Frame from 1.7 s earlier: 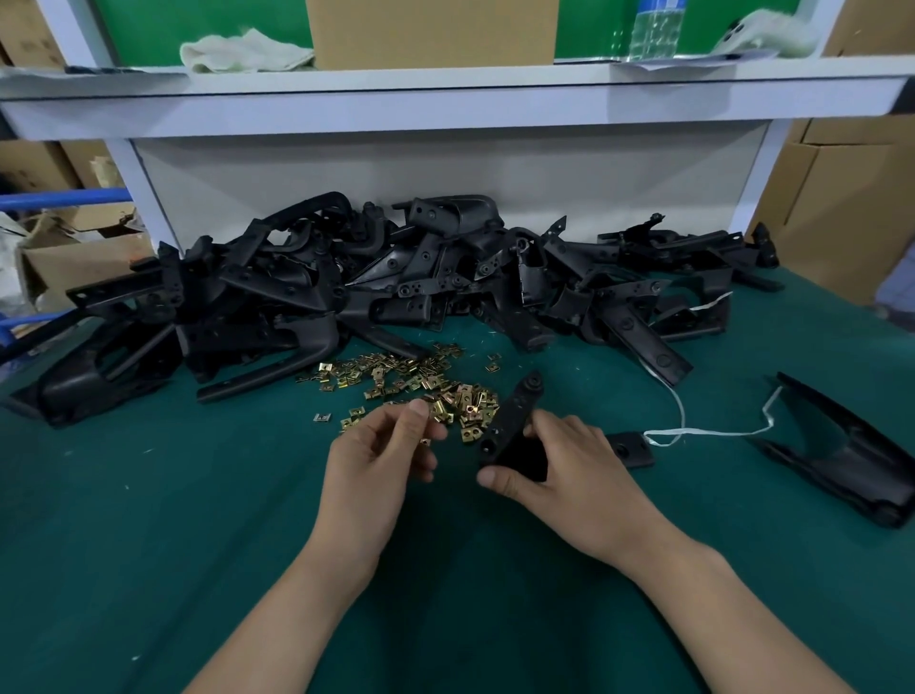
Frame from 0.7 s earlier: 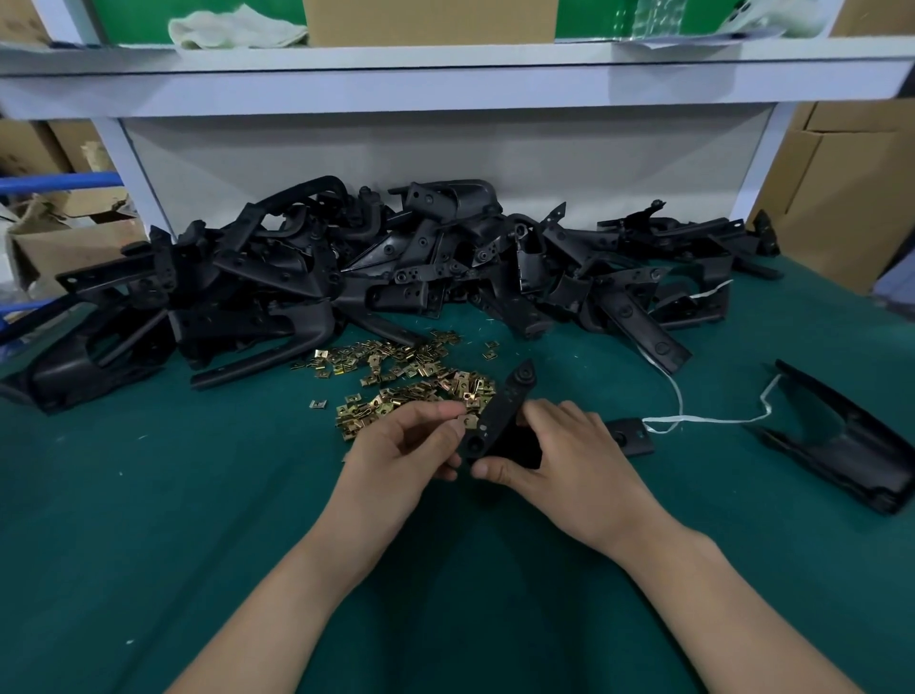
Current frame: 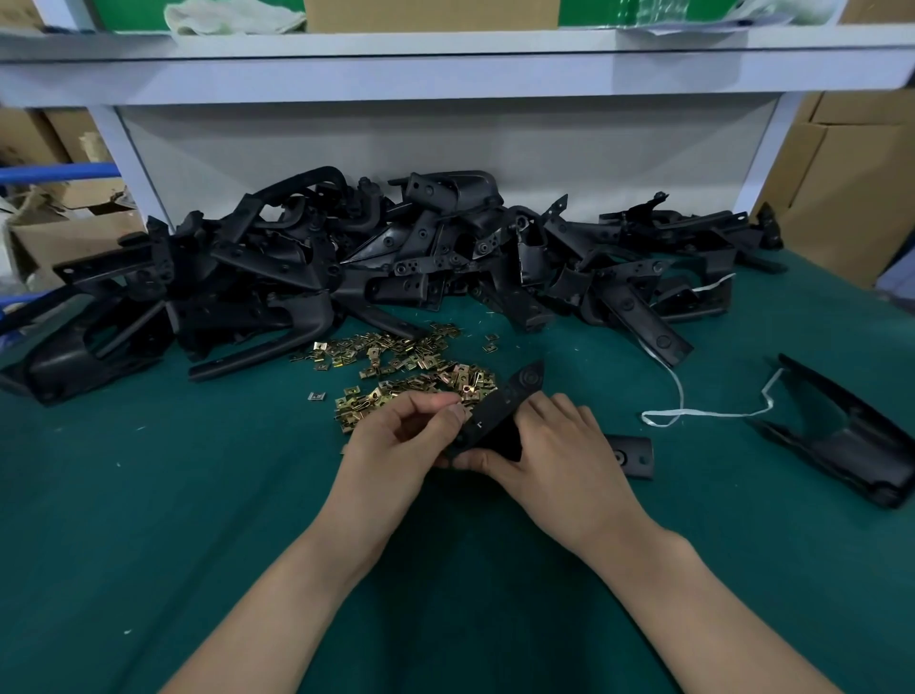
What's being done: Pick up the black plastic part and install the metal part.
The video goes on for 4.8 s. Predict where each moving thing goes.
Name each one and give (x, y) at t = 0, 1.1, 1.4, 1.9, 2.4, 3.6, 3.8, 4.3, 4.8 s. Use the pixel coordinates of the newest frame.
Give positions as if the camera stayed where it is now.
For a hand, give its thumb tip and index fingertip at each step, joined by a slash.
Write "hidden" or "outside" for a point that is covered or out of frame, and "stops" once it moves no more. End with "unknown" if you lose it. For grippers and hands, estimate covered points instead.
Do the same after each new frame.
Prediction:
left hand: (457, 405)/(464, 400) (461, 408)/(473, 404) (463, 409)/(474, 404) (465, 412)/(476, 399) (462, 416)/(475, 408) (492, 439)/(479, 411) (492, 438)/(470, 440) (493, 430)/(463, 452) (417, 424)/(399, 394)
right hand: (454, 459)/(495, 416) (455, 454)/(495, 421) (456, 454)/(494, 422) (456, 455)/(492, 422) (458, 456)/(490, 421) (481, 443)/(505, 420) (474, 452)/(493, 422) (471, 455)/(491, 426) (465, 452)/(511, 431)

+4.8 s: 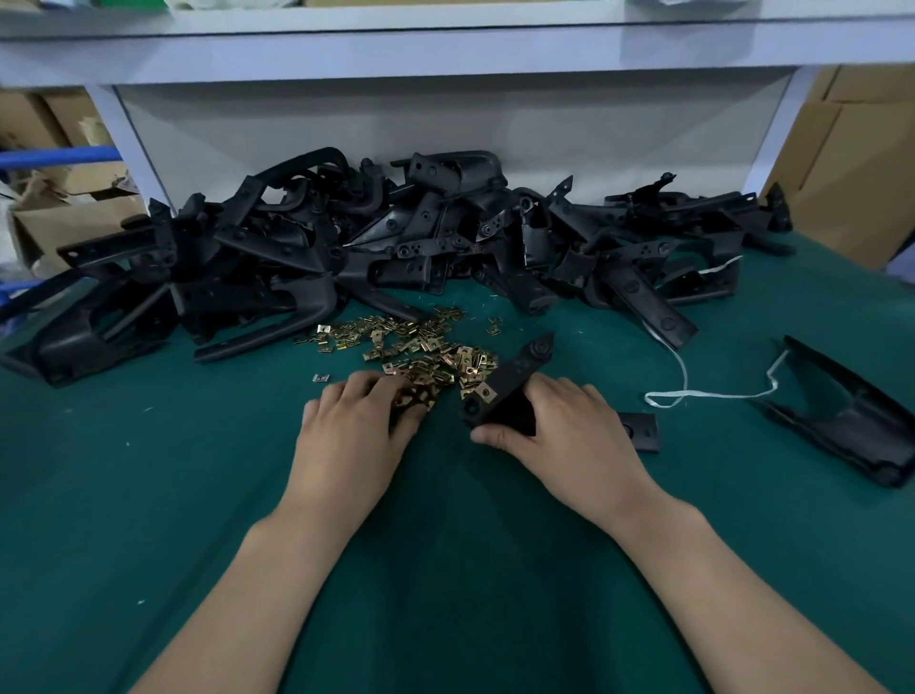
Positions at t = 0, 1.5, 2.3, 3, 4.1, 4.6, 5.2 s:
black plastic bracket: (515, 405) (517, 404) (532, 393) (538, 392) (523, 404) (536, 395) (531, 398)
brass metal clip: (486, 392) (486, 389) (528, 377) (545, 360) (522, 388) (540, 365) (535, 373)
brass metal clip: hidden hidden (450, 382) (471, 373) (477, 389) (477, 379) (475, 390)
left hand: (420, 405)/(402, 376) (402, 361)/(409, 337) (471, 381)/(455, 384) (452, 384)/(473, 366) (472, 386)/(474, 408) (462, 382)/(468, 396) (456, 380)/(478, 374)
right hand: (468, 431)/(513, 412) (469, 430)/(528, 420) (482, 404)/(496, 378) (488, 393)/(493, 369) (481, 416)/(475, 395) (508, 405)/(489, 377) (480, 403)/(482, 386)

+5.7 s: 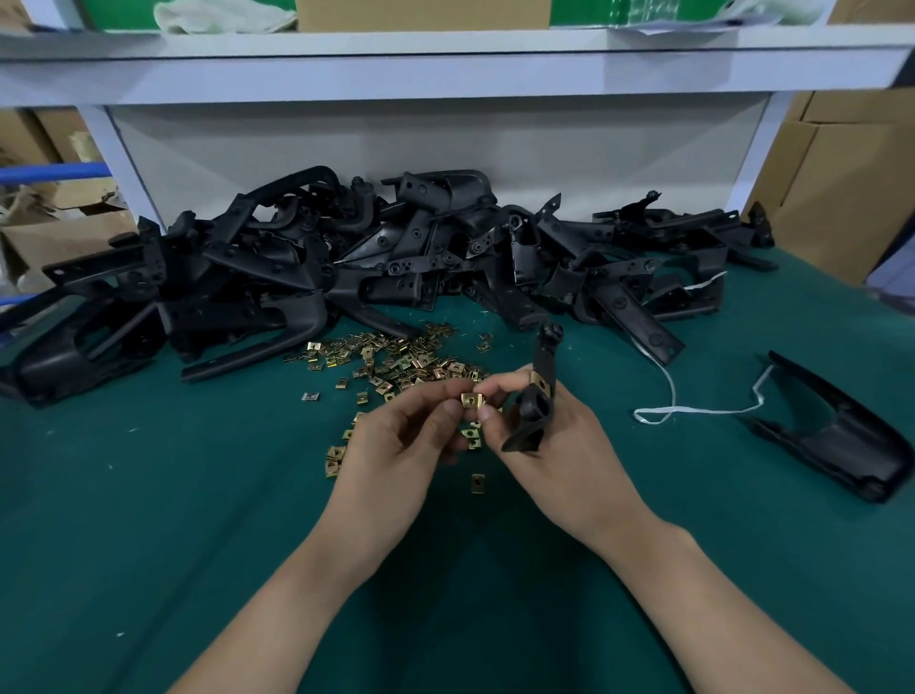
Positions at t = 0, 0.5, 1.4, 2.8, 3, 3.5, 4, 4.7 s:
black plastic bracket: (533, 412) (530, 413) (528, 419) (525, 413) (517, 421) (512, 427) (496, 426) (476, 431)
brass metal clip: (540, 384) (538, 377) (534, 386) (521, 376) (507, 393) (488, 411) (462, 424) (442, 430)
brass metal clip: (472, 401) (473, 400) (466, 409) (458, 389) (460, 390) (453, 389) stops
left hand: (450, 403)/(478, 381) (454, 400)/(473, 404) (448, 397)/(466, 425) (446, 396)/(459, 377) (448, 394)/(459, 373) (439, 395)/(451, 375) (437, 388)/(441, 372) (440, 390)/(442, 371)
right hand: (483, 414)/(480, 392) (484, 409)/(481, 402) (474, 422)/(474, 397) (497, 422)/(517, 412) (484, 445)/(511, 424) (462, 452)/(492, 408) (464, 448)/(490, 430) (446, 453)/(467, 426)

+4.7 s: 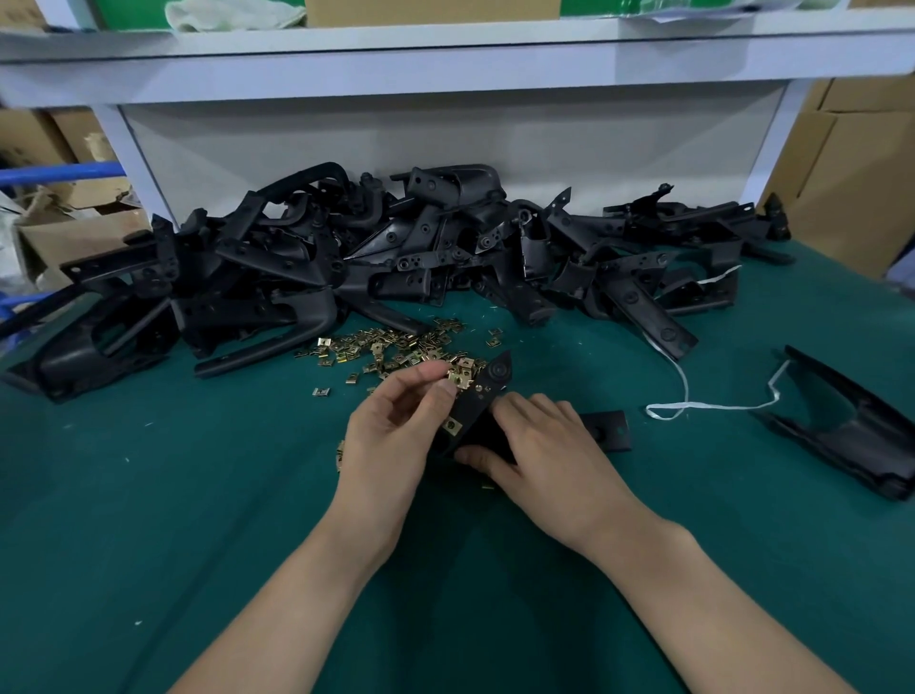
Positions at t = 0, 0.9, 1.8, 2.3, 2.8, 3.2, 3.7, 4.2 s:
brass metal clip: (452, 425) hidden (442, 427) (446, 430) (447, 429) (448, 426) (434, 405) (453, 391)
brass metal clip: (459, 378) (471, 383) (473, 390) (475, 391) (477, 393) (480, 390) (475, 379) (501, 373)
left hand: (450, 385)/(452, 366) (464, 389)/(466, 376) (480, 404)/(468, 364) (491, 413)/(472, 386) (492, 417)/(478, 386) (489, 417)/(481, 389) (473, 406)/(475, 363) (475, 408)/(459, 377)
right hand: (456, 448)/(477, 421) (454, 452)/(470, 416) (456, 448)/(469, 421) (469, 450)/(480, 427) (470, 452)/(483, 434) (470, 453)/(483, 436) (495, 396)/(497, 323) (500, 386)/(500, 349)

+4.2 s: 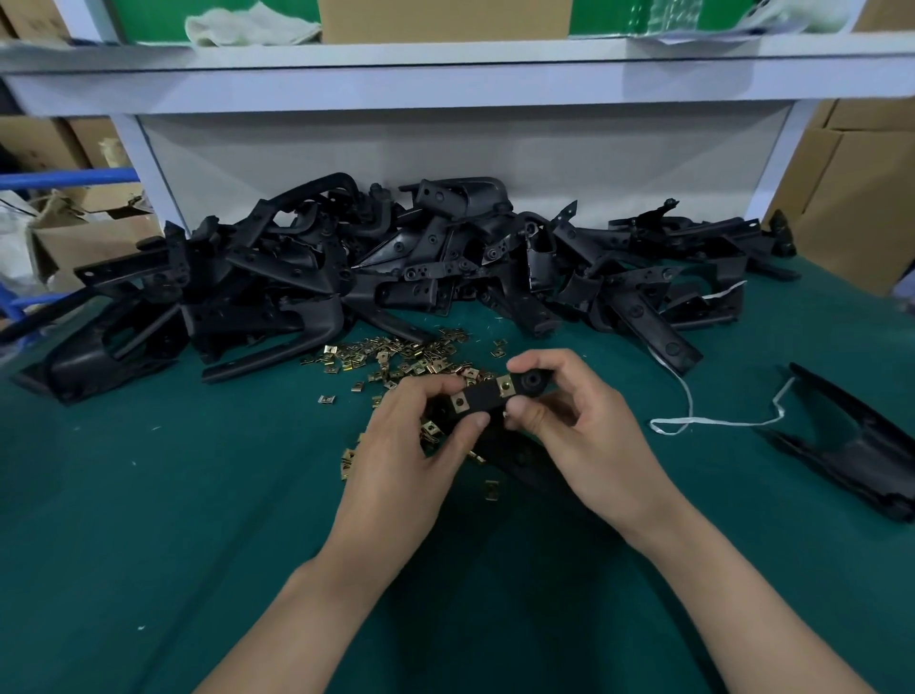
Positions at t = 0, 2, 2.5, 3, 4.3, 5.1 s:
black plastic bracket: (508, 441) (504, 475) (485, 479) (479, 482) (444, 365) (443, 346)
brass metal clip: (506, 385) (501, 380) (509, 391) (508, 397) (491, 397) (499, 407)
left hand: (481, 420)/(465, 388) (462, 413)/(484, 387) (471, 421)/(464, 382) (457, 424)/(467, 387) (456, 413)/(449, 382) (445, 419)/(459, 386)
right hand: (505, 398)/(506, 362) (496, 422)/(511, 336) (497, 429)/(499, 370) (501, 430)/(495, 383) (476, 425)/(486, 357) (482, 421)/(491, 387)

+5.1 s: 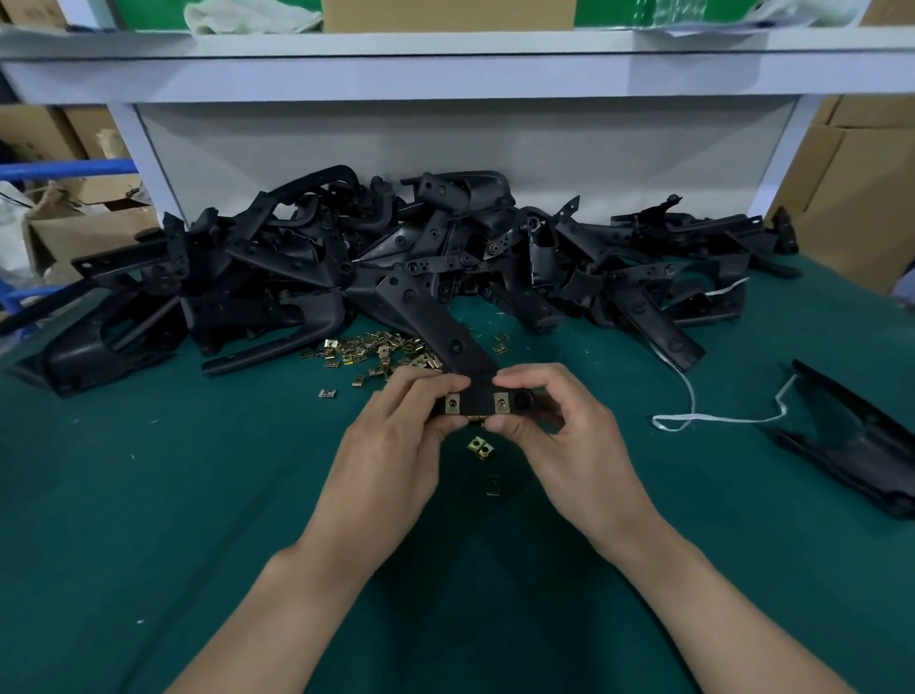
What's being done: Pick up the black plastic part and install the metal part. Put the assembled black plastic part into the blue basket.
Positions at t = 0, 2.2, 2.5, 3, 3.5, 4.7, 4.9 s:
black plastic bracket: (530, 306) (530, 306) (530, 306) (530, 306) (530, 306) (554, 406) (551, 365)
left hand: (448, 414)/(462, 380) outside (516, 547)/(455, 466) (456, 420)/(404, 358) (467, 405)/(464, 379) (455, 434)/(460, 409) (447, 436)/(465, 392)
right hand: (485, 416)/(494, 381) outside (639, 601)/(647, 523) (466, 405)/(487, 358) (526, 342)/(541, 301) (551, 459)/(548, 405) (457, 423)/(457, 371)

